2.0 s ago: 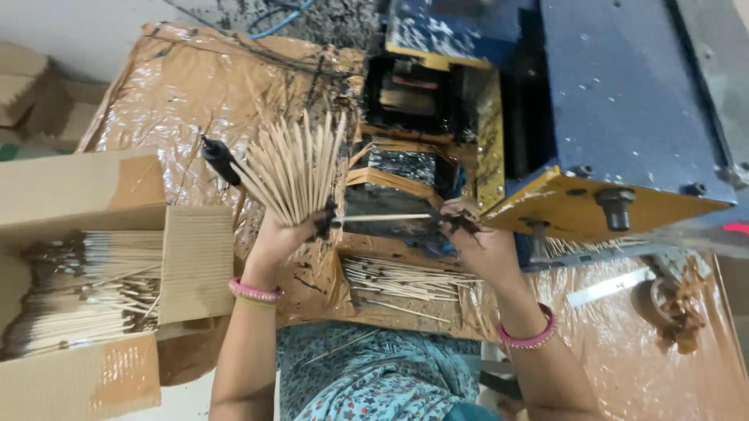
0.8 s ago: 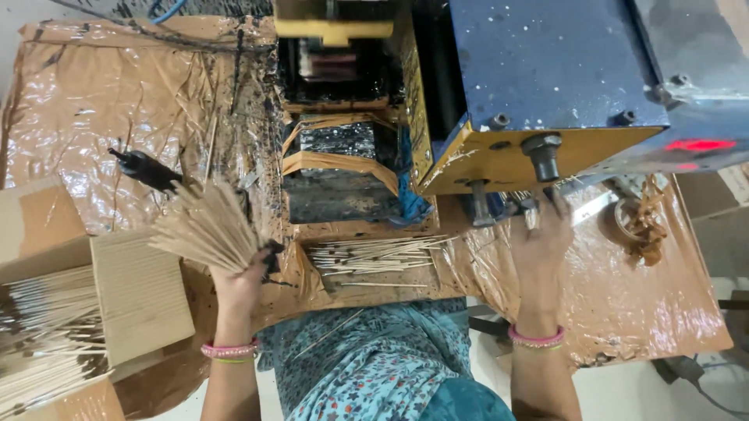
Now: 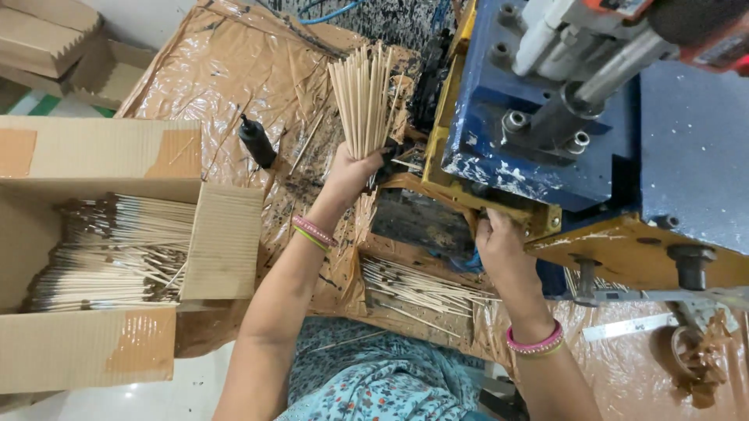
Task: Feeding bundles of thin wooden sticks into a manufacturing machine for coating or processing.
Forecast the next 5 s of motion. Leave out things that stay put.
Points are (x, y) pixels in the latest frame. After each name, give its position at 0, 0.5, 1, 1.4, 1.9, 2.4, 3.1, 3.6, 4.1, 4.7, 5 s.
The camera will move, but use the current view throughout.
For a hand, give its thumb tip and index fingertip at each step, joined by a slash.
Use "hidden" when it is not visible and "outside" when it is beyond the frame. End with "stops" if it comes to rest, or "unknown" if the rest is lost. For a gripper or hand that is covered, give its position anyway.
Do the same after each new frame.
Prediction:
bundle of wooden sticks: (362, 103) (303, 170) (404, 222) (361, 99) (343, 117) (383, 244) (369, 106) (296, 179) (370, 184) (366, 109) (337, 135)
thin wooden stick: hidden hidden (439, 260) (427, 170) (429, 174) hidden hidden hidden hidden hidden hidden
thin wooden stick: hidden hidden hidden hidden hidden (441, 260) (414, 164) hidden hidden hidden hidden
thin wooden stick: hidden hidden hidden hidden hidden hidden hidden hidden (433, 235) (409, 168) (437, 184)
left hand: (378, 158)/(382, 152) (332, 212)/(335, 195) (381, 263)/(402, 244) (373, 152)/(380, 142) (364, 174)/(369, 163) (368, 274)/(381, 255) (385, 159)/(391, 150) (332, 213)/(339, 197) (370, 231)/(387, 204) (380, 162)/(385, 152) (359, 180)/(366, 173)
right hand: (486, 217)/(484, 199) (548, 258)/(550, 251) (488, 267)/(485, 254) (482, 203)/(471, 183) (494, 217)/(487, 206) (507, 284)/(516, 274) (490, 213)/(488, 193) (575, 269)/(580, 265) (494, 248)/(492, 236) (484, 214)/(484, 199) (508, 228)/(504, 222)

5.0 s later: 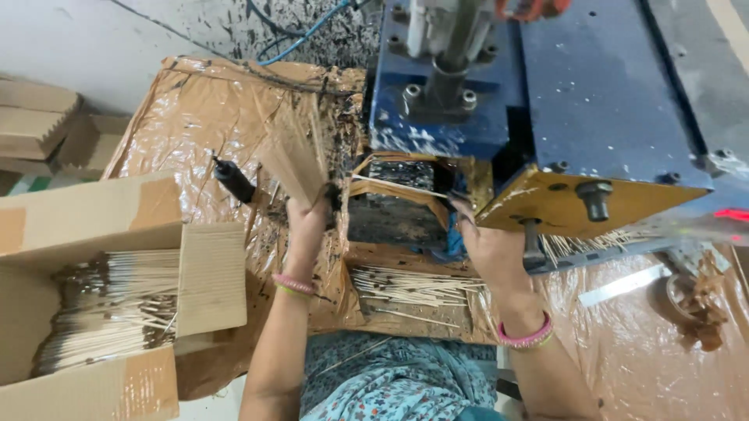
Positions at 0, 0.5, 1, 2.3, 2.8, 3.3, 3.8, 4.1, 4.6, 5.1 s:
bundle of wooden sticks: (295, 158) (374, 255) (306, 125) (313, 181) (324, 119) (265, 209) (318, 177) (315, 120) (291, 150) (392, 256)
thin wooden stick: hidden (428, 262) (391, 172) hidden hidden hidden hidden hidden hidden hidden
thin wooden stick: hidden hidden hidden (390, 218) (372, 166) hidden hidden hidden hidden hidden
thin wooden stick: hidden hidden hidden hidden hidden hidden (401, 222) (389, 170) (395, 178) hidden
left hand: (324, 196)/(331, 188) (353, 281)/(366, 260) (335, 166)/(338, 156) (331, 222)/(335, 205) (348, 163)/(350, 158) (305, 239)/(303, 222) (338, 220)/(342, 200) (336, 167)/(339, 161) (326, 186)/(330, 183) (375, 274)/(389, 248)
right hand: (475, 217)/(470, 212) (485, 256)/(490, 239) (449, 190)/(437, 178) (445, 224)/(440, 210) (454, 196)/(449, 177) (568, 248)/(573, 237) (456, 227)/(454, 220) (442, 190)/(428, 174) (470, 204)/(470, 198) (477, 262)/(482, 241)

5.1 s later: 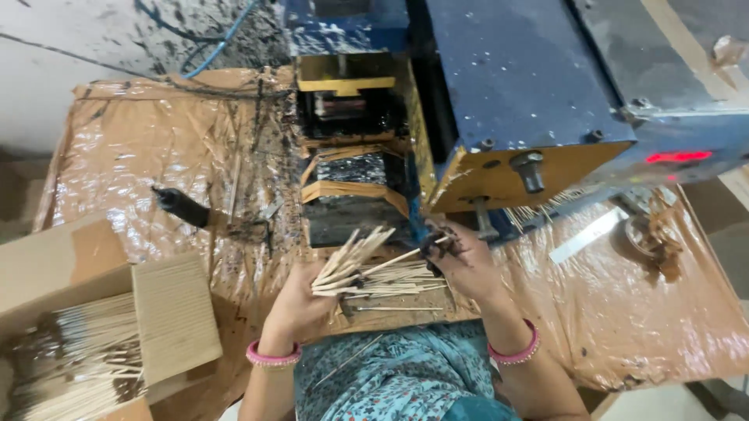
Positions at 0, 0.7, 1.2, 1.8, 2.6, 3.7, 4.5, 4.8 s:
bundle of wooden sticks: (348, 262) (252, 139) (259, 258) (233, 181) (243, 167) (254, 133) (239, 255) (264, 191)
thin wooden stick: (398, 258) (316, 173) hidden hidden hidden hidden hidden hidden
thin wooden stick: hidden hidden hidden (340, 204) (349, 175) hidden hidden hidden
left hand: (334, 284)/(343, 254) (290, 178)/(293, 167) (284, 278)/(279, 267) (279, 219)/(277, 202) (290, 194)/(292, 187) (294, 176)/(294, 167) (289, 268)/(291, 254) (294, 234)/(297, 206)
right hand: (434, 249)/(435, 226) (410, 192)/(409, 176) (493, 206)/(491, 205) (399, 202)/(390, 191) (418, 184)/(417, 181) (408, 184)/(396, 168) (490, 230)/(497, 208) (408, 222)/(402, 209)

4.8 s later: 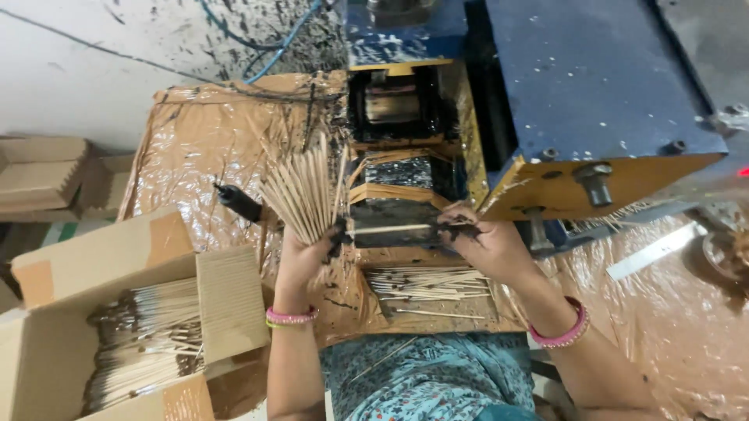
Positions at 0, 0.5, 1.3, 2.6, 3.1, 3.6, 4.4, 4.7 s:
bundle of wooden sticks: (303, 196) (297, 143) (313, 242) (285, 258) (317, 223) (297, 141) (363, 260) (300, 174)
thin wooden stick: (392, 229) (353, 177) hidden hidden hidden hidden hidden hidden
thin wooden stick: hidden hidden hidden hidden (395, 236) (354, 174) hidden hidden
thin wooden stick: hidden hidden hidden hidden hidden hidden (394, 252) (388, 200)
left hand: (331, 239)/(334, 212) (331, 180)/(332, 171) (343, 270)/(346, 253) (317, 276)/(307, 261) (348, 248)/(348, 236) (334, 173)/(335, 170) (353, 281)/(358, 271) (331, 212)/(333, 197)
right hand: (445, 231)/(440, 218) (451, 196)/(443, 177) (515, 251)/(521, 224) (548, 208)/(547, 208) (447, 229)/(444, 218) (455, 188)/(447, 174) (481, 253)/(484, 224) (444, 200)/(441, 189)

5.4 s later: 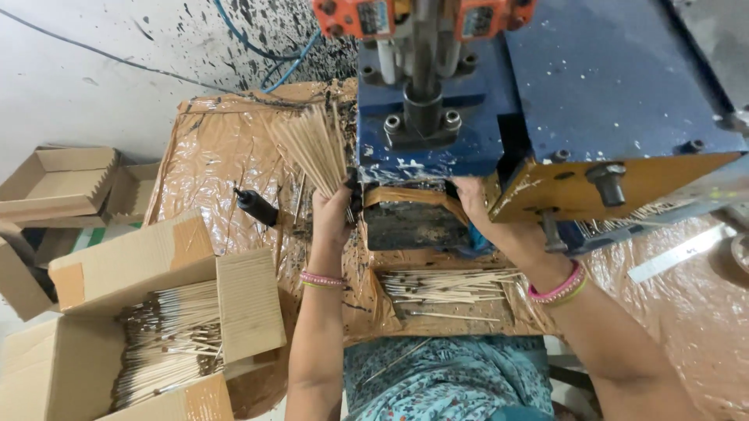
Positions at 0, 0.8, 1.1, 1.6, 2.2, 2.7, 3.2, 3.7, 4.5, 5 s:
bundle of wooden sticks: (314, 152) (317, 189) (325, 151) (320, 182) (389, 252) (319, 142) (317, 176) (389, 232) (326, 147) (294, 255)
thin wooden stick: hidden (408, 220) (412, 183) (409, 183) hidden hidden hidden hidden hidden hidden
thin wooden stick: hidden hidden hidden hidden (436, 252) (409, 177) (438, 189) hidden hidden hidden
left hand: (350, 186)/(350, 183) (355, 222)/(357, 211) (359, 187)/(361, 183) (356, 206)/(359, 204) (382, 275)/(386, 261) (359, 173)/(360, 176) (353, 203)/(359, 200) (390, 261)/(395, 250) (361, 183)/(363, 180) (342, 271)/(342, 267)
right hand: (467, 190)/(461, 175) (466, 221)/(463, 207) (468, 193)/(459, 182) (497, 199)/(493, 191) (468, 256)/(464, 236) (471, 192)/(463, 178) (518, 207)/(528, 193) (483, 252)/(478, 236) (471, 192)/(462, 180) (604, 242)/(613, 222)

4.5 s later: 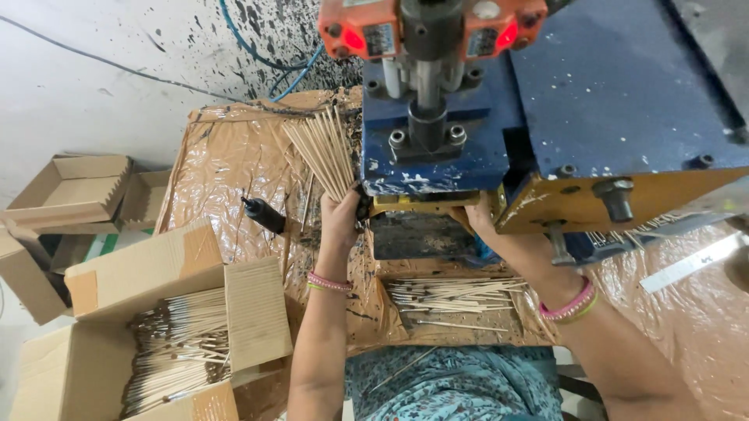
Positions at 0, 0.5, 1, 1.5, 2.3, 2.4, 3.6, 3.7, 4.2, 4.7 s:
bundle of wooden sticks: (323, 154) (291, 262) (316, 172) (330, 152) (394, 269) (368, 242) (289, 241) (290, 259) (310, 171) (326, 150)
thin wooden stick: hidden hidden hidden hidden hidden hidden hidden hidden (401, 200) (378, 185)
left hand: (358, 190)/(360, 187) (339, 277)/(339, 273) (351, 207)/(355, 208) (363, 183)/(367, 183) (382, 285)/(390, 270) (378, 268)/(386, 251) (328, 255)/(334, 255) (337, 269)/(340, 266) (347, 203)/(351, 205) (361, 181)/(365, 176)
right hand: (467, 198)/(458, 187) (601, 250)/(609, 229) (464, 209)/(450, 198) (476, 204)/(478, 199) (475, 262)/(473, 242) (468, 251)/(464, 239) (616, 237)/(616, 228) (606, 248)/(613, 227) (468, 208)/(451, 198) (475, 204)/(475, 189)

